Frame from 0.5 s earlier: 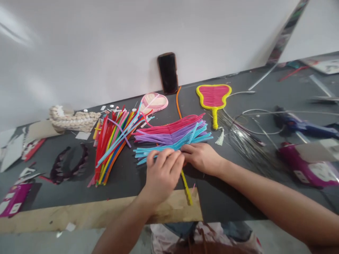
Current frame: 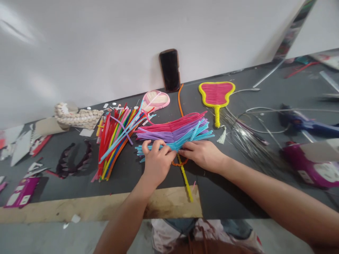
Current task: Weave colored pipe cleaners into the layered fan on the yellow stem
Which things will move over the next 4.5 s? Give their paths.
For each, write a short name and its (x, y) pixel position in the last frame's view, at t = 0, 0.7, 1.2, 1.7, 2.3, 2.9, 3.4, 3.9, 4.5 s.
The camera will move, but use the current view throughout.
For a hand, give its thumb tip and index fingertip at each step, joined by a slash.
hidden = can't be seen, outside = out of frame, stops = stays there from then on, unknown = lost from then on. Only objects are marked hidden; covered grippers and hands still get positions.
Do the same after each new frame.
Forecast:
left hand: (172, 151)/(175, 155) (173, 154)/(175, 155) (174, 150)/(174, 151) (172, 150)/(176, 149) (179, 164)/(182, 165) (182, 167)/(181, 167) (176, 159)/(177, 158) (173, 157)/(176, 151) (177, 162)/(178, 153)
right hand: (185, 154)/(180, 153) (189, 151)/(181, 151) (182, 148)/(184, 149) (182, 145)/(184, 146) (181, 149)/(179, 148) (179, 148)/(180, 151) (179, 147)/(180, 150) (183, 153)/(179, 150) (187, 148)/(183, 146)

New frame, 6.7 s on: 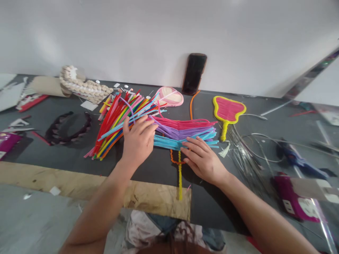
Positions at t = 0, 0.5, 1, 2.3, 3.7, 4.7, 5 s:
light blue pipe cleaner: (124, 122) (130, 119) (118, 92) (227, 145) (226, 145) (215, 152) (204, 151)
left hand: (155, 132)/(162, 129) (131, 122)/(132, 118) (110, 108)/(112, 107) (137, 125)/(139, 120) (174, 152)/(173, 156) (171, 149)/(173, 150) (166, 146)/(169, 148)
right hand: (187, 159)/(179, 151) (190, 161)/(182, 158) (192, 161)/(184, 159) (220, 143)/(212, 137) (217, 146)/(210, 146) (200, 158)/(190, 155) (192, 165)/(180, 162)

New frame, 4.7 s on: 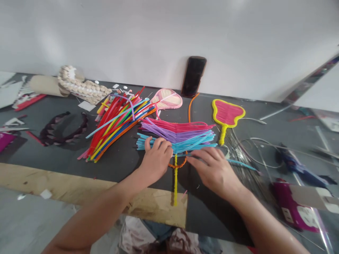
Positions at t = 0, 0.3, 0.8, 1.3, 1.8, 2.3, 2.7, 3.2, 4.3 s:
light blue pipe cleaner: (212, 157) (201, 155) (179, 155) (176, 156) (178, 156) (180, 155) (181, 156) (184, 154) (175, 155)
left hand: (168, 153)/(170, 153) (162, 150)/(166, 151) (149, 139)/(149, 144) (166, 152)/(163, 132) (170, 159)/(173, 151) (168, 157)/(172, 156) (171, 154)/(170, 154) stops
right hand: (196, 163)/(187, 159) (189, 169)/(176, 166) (186, 168)/(177, 166) (188, 155)/(184, 154) (191, 155)/(191, 158) (189, 156)/(191, 159) (194, 157)/(195, 157) (198, 158)/(195, 150) (184, 154)/(185, 155)

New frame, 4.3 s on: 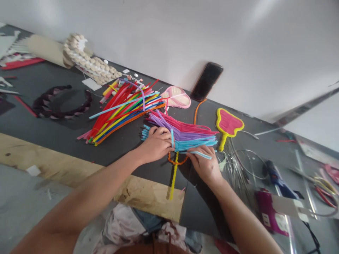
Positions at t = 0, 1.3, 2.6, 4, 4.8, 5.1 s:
left hand: (174, 149)/(172, 149) (175, 150)/(175, 149) (176, 146)/(178, 148) (180, 145)/(176, 152) (172, 143)/(171, 147) (171, 143)/(171, 147)
right hand: (187, 153)/(188, 154) (185, 149)/(184, 152) (183, 148)/(182, 151) (184, 147)/(183, 145) (187, 156)/(186, 158) (187, 155)/(186, 158)

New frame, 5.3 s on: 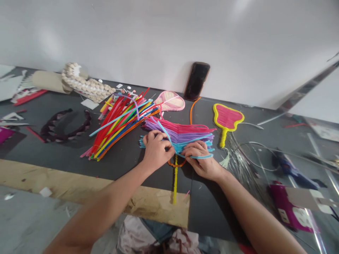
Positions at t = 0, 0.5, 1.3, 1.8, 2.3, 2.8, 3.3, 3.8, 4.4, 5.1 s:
left hand: (171, 147)/(170, 151) (176, 146)/(178, 146) (169, 155)/(180, 155) (171, 156)/(177, 154) (170, 157)/(177, 155) (172, 157)/(176, 155) (171, 155)/(174, 154) (173, 149)/(172, 152) (170, 153)/(171, 155) (171, 155)/(178, 154)
right hand: (187, 156)/(186, 159) (187, 157)/(186, 159) (196, 149)/(195, 146) (188, 158)/(179, 155) (185, 158)/(180, 155) (186, 158)/(180, 155) (185, 160)/(179, 155) (185, 159)/(179, 155) (185, 160)/(180, 155) (196, 153)/(188, 149)

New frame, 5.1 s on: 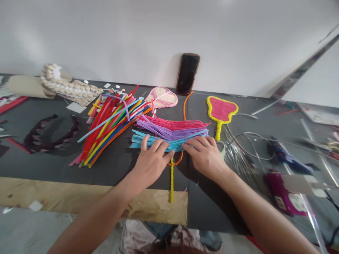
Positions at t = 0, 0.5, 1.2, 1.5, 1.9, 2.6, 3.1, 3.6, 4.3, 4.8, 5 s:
light blue pipe cleaner: (107, 121) (107, 121) (107, 121) (107, 121) (107, 121) (53, 107) (209, 165) (218, 143) (213, 157) (203, 153) (199, 156)
left hand: (166, 155)/(173, 153) (165, 155)/(174, 153) (163, 155)/(173, 153) (159, 149)/(171, 145) (142, 138)/(148, 135) (76, 107)/(77, 114) (185, 161)/(183, 164) (166, 156)/(166, 159) (166, 154)/(164, 157) (163, 151)/(164, 153) (162, 150)/(163, 153)
right hand: (191, 149)/(183, 146) (189, 152)/(181, 150) (188, 149)/(180, 142) (192, 147)/(181, 139) (187, 161)/(174, 162) (193, 152)/(180, 153) (193, 163)/(183, 162) (203, 147)/(200, 149) (193, 154)/(195, 158) (182, 163)/(176, 161) (172, 176)/(166, 174)

